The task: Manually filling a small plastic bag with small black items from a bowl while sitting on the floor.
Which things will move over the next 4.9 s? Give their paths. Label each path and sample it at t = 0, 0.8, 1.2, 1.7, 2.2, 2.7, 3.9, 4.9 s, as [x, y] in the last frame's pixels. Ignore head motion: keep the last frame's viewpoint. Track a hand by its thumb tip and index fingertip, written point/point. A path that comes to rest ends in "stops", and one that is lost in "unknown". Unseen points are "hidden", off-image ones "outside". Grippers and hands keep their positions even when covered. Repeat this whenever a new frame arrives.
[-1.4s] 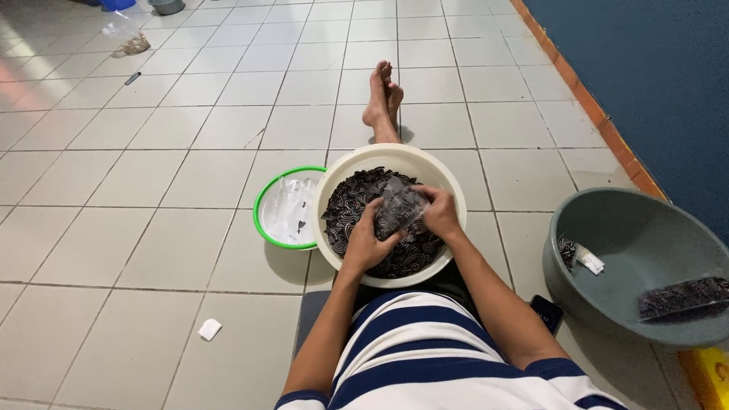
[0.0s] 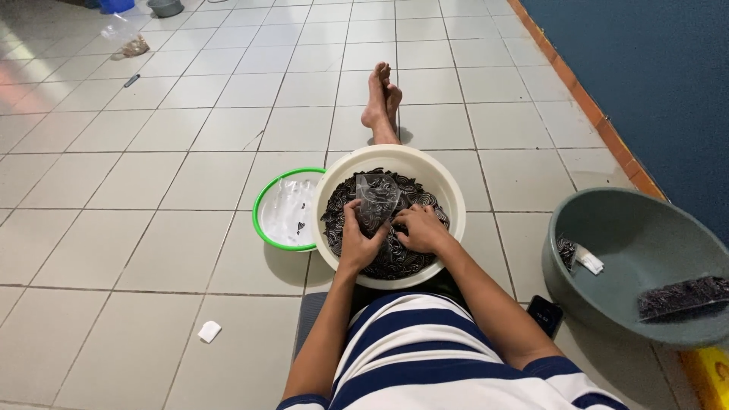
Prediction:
small clear plastic bag of black pieces: [376, 202] [382, 203] [385, 204] [398, 209] [394, 207] [372, 205] [381, 204] [396, 204]
left hand: [391, 221]/[365, 200] [395, 225]/[369, 200] [398, 227]/[373, 202] [402, 237]/[384, 205] [402, 232]/[379, 203] [397, 221]/[362, 204] [401, 226]/[373, 202] [409, 230]/[386, 196]
right hand: [399, 236]/[396, 225] [396, 232]/[392, 228] [406, 212]/[405, 214] [429, 183]/[426, 180] [427, 185]/[418, 173] [400, 235]/[397, 226] [414, 193]/[410, 192] [425, 192]/[413, 186]

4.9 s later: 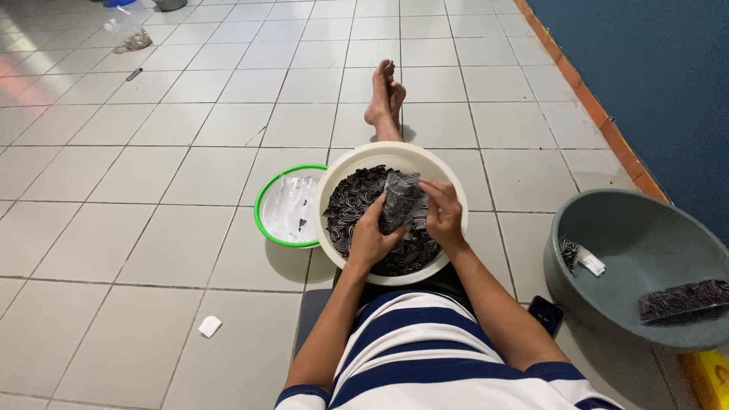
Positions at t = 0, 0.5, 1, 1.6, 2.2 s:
right hand: [428, 191]/[416, 184] [422, 207]/[410, 183] [416, 210]/[405, 193] [416, 214]/[402, 196] [401, 231]/[403, 231]

